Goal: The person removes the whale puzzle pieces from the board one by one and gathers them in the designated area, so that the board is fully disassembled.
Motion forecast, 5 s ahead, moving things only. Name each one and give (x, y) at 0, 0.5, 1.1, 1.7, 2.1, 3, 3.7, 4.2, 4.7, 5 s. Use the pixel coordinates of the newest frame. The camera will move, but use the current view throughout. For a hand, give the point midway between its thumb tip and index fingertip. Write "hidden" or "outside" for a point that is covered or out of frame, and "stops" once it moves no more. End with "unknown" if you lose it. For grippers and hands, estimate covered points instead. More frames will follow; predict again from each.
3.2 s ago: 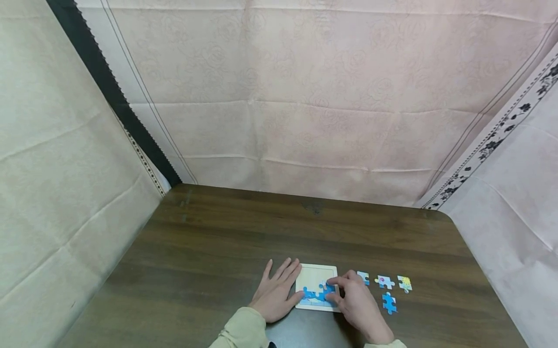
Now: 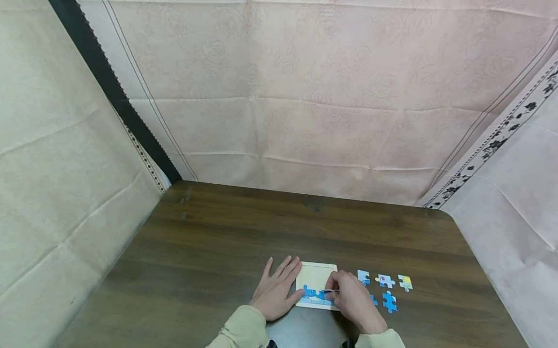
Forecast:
blue and white puzzle edge piece: (330, 290) (334, 290) (343, 292) (358, 292) (371, 294) (381, 296) stops
right hand: (325, 294) (327, 293) (336, 295) (353, 296) (365, 298) (375, 299) stops

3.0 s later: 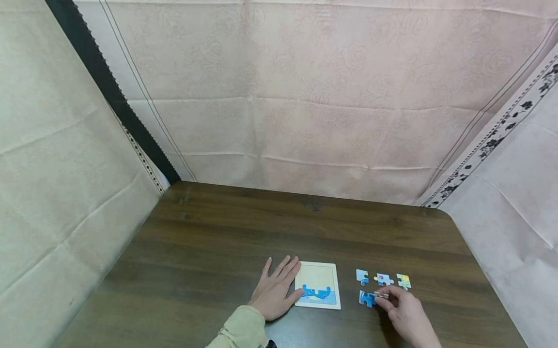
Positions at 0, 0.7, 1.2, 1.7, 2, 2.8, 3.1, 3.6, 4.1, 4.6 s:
blue and white puzzle edge piece: (380, 295) (383, 296) (382, 297) (383, 296) (383, 297) (399, 296) (407, 302) (406, 306) stops
right hand: (374, 298) (377, 300) (377, 299) (377, 297) (377, 296) (394, 293) (404, 297) (404, 304) stops

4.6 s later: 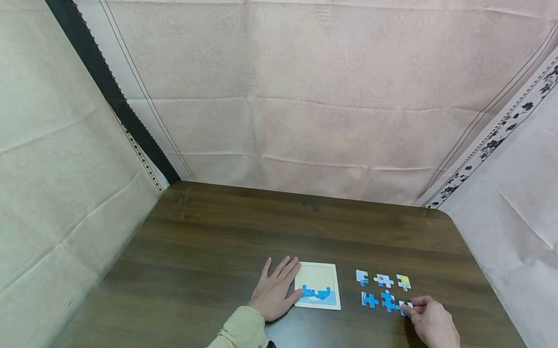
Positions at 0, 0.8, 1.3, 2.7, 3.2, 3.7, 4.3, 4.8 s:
right hand: (404, 306) (403, 304) (390, 290) (325, 290) (318, 295) (310, 297) stops

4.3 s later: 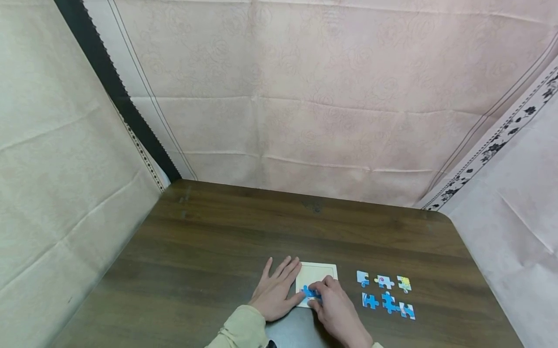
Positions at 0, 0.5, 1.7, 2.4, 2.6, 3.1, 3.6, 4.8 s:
blue puzzle corner piece: (308, 293) (308, 293) (305, 295) (308, 297) (312, 297) (352, 304) (370, 321) (372, 323)
right hand: (307, 297) (306, 297) (306, 296) (309, 295) (313, 296) (353, 302) (372, 318) (370, 322)

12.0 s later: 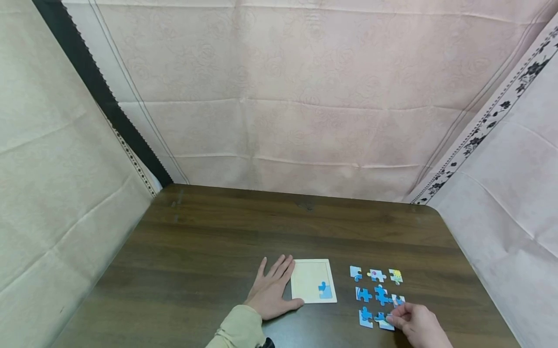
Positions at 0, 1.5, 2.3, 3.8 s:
right hand: (387, 318) (388, 320) (386, 318) (370, 298)

